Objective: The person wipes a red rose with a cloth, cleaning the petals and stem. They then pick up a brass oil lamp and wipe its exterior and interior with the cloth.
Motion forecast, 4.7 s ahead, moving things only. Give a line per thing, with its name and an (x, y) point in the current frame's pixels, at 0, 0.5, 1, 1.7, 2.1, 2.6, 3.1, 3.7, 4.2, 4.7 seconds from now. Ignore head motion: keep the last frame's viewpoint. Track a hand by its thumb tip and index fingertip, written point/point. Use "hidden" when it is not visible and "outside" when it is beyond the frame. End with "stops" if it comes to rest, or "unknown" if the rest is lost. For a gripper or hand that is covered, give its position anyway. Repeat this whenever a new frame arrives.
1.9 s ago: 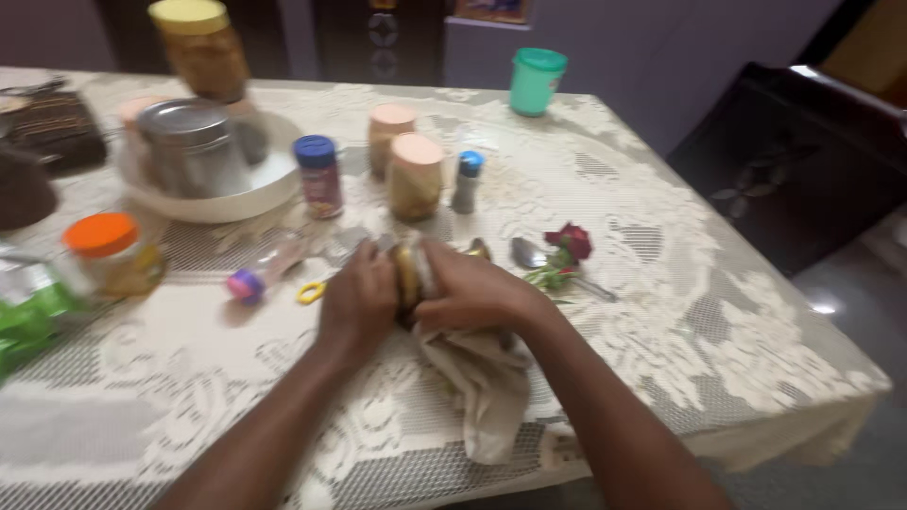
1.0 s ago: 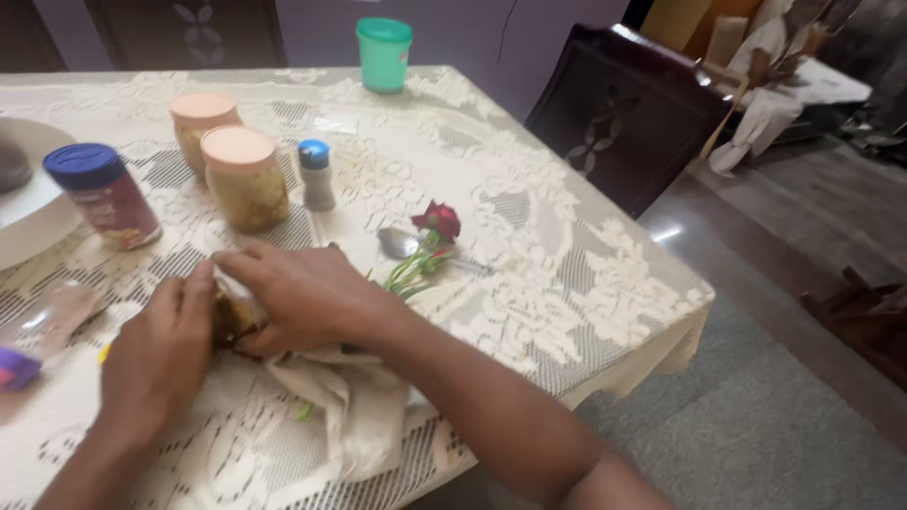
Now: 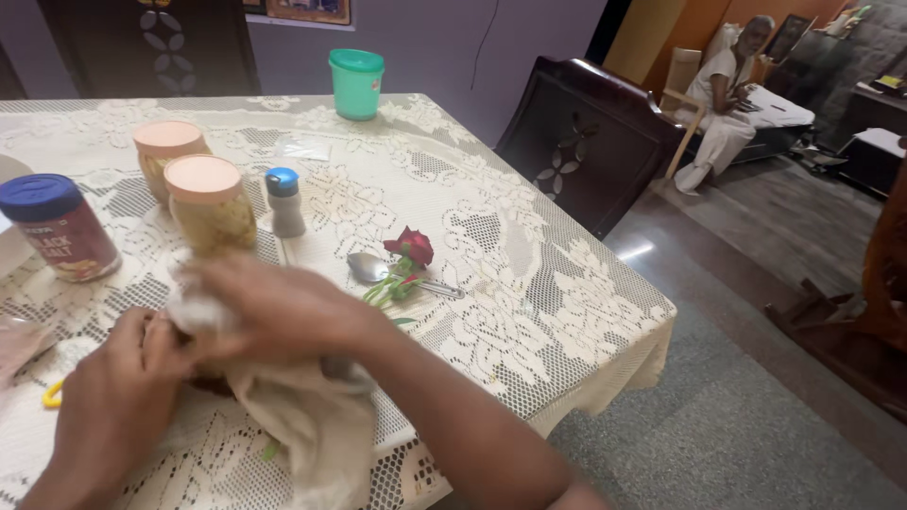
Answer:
brass oil lamp: (220, 361) (245, 320) (257, 309) (242, 325) (245, 317) (243, 323) (242, 321) (253, 317) (247, 322) (230, 313)
beige cloth: (305, 418) (285, 433) (296, 420) (286, 433) (293, 425) (293, 429) (296, 428) (296, 424) (293, 428) (285, 432)
left hand: (166, 326)/(163, 333) (172, 344)/(169, 325) (184, 316)/(175, 322) (162, 313)/(169, 331) (188, 330)/(185, 311) (193, 328)/(184, 335) (200, 352)/(185, 318) (191, 328)/(201, 321) (193, 346)/(178, 319) (143, 311)/(142, 340)
right hand: (176, 368)/(181, 284) (181, 303)/(190, 293) (178, 293)/(187, 309) (179, 292)/(181, 295) (197, 278)/(204, 299) (195, 287)/(203, 305) (195, 284)/(207, 310) (202, 278)/(208, 295) (201, 281)/(205, 303) (175, 309)/(171, 285)

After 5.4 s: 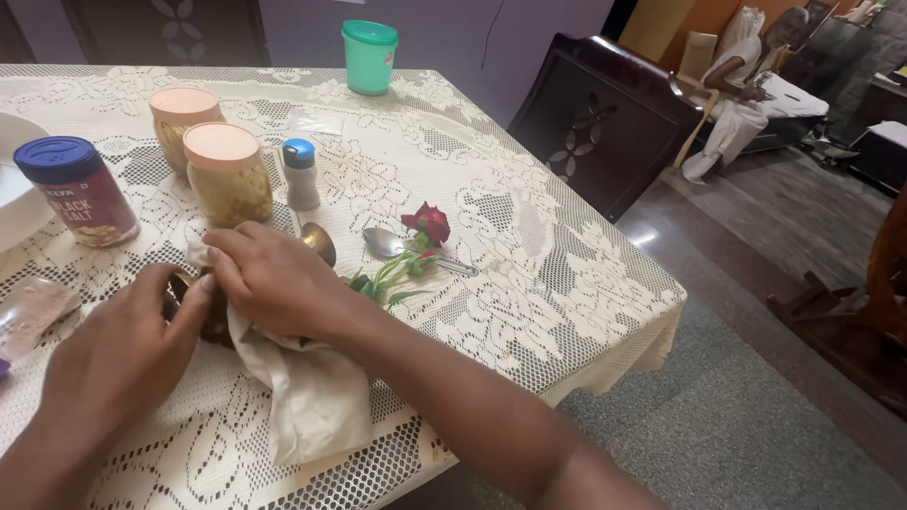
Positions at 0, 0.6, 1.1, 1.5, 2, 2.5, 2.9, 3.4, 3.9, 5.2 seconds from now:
brass oil lamp: (244, 278) (229, 286) (221, 273) (239, 280) (253, 275) (256, 284) (245, 283) (253, 283) (257, 278) (220, 287)
left hand: (202, 286)/(173, 297) (208, 333)/(173, 270) (205, 333)/(153, 261) (214, 301)/(193, 297) (219, 323)/(190, 285) (224, 330)/(195, 276) (214, 309)/(194, 282) (214, 298)/(193, 282) (193, 298)/(201, 268) (175, 306)/(163, 271)
right hand: (224, 255)/(218, 241) (206, 259)/(203, 247) (202, 267)/(195, 237) (203, 257)/(202, 243) (216, 255)/(212, 250) (217, 256)/(216, 254) (216, 255)/(210, 249) (210, 261)/(210, 253) (212, 280)/(209, 243) (174, 243)/(158, 237)

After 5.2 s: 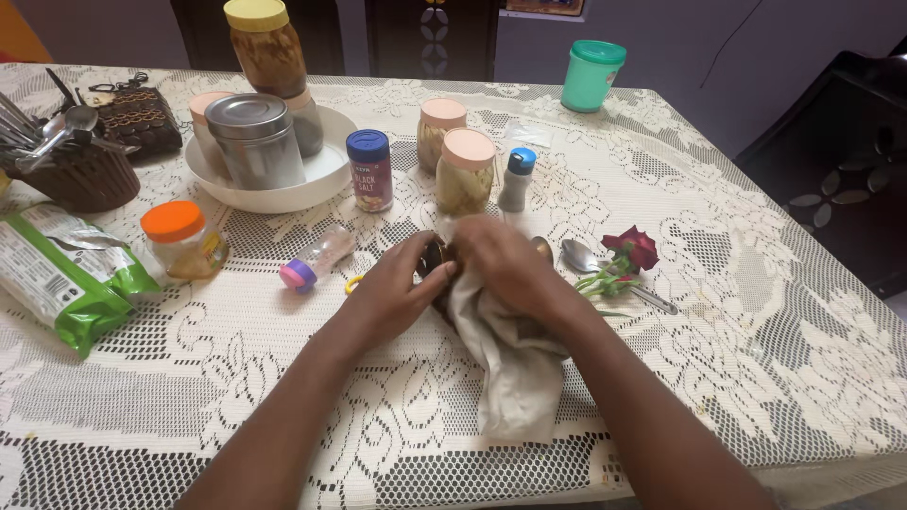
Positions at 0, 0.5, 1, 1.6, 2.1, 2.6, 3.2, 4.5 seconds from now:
beige cloth: (513, 357) (504, 367) (505, 370) (519, 327) (516, 367) (513, 362) (518, 362) (514, 349)
left hand: (449, 267)/(437, 239) (440, 253)/(437, 240) (438, 249)/(433, 245) (449, 273)/(439, 242) (454, 285)/(436, 252) (459, 302)/(448, 239) (465, 299)/(445, 235) (456, 273)/(436, 258)
right hand: (465, 220)/(447, 213) (460, 292)/(445, 253) (482, 311)/(462, 302) (538, 216)/(506, 186) (459, 258)/(447, 234) (467, 234)/(464, 242) (478, 226)/(474, 237) (470, 243)/(454, 231)

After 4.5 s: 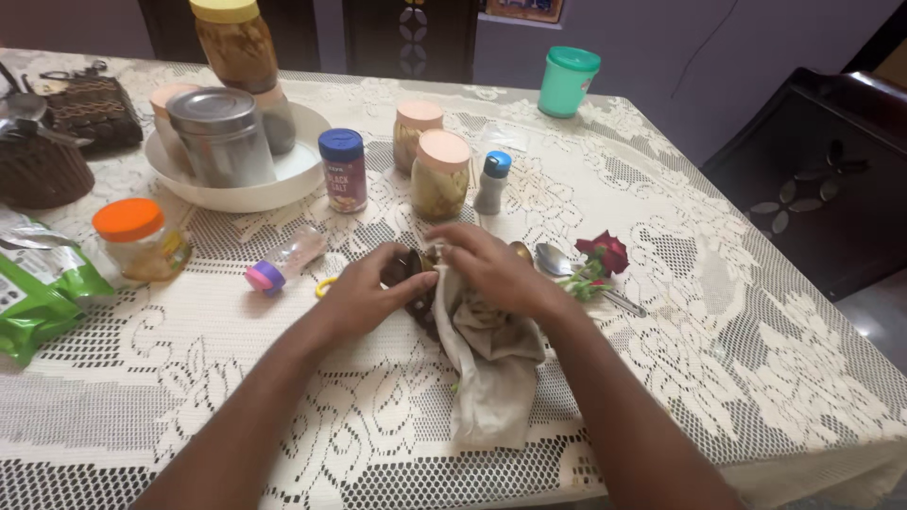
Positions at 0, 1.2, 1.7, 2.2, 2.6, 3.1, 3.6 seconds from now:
left hand: (431, 279)/(412, 264) (439, 288)/(420, 259) (425, 278)/(414, 258) (432, 310)/(413, 252) (425, 314)/(421, 248) (429, 295)/(407, 251) (426, 285)/(410, 240)
right hand: (445, 250)/(430, 237) (488, 207)/(476, 211) (438, 241)/(432, 236) (444, 239)/(441, 242) (443, 237)/(437, 237) (494, 198)/(497, 197) (431, 237)/(425, 241)

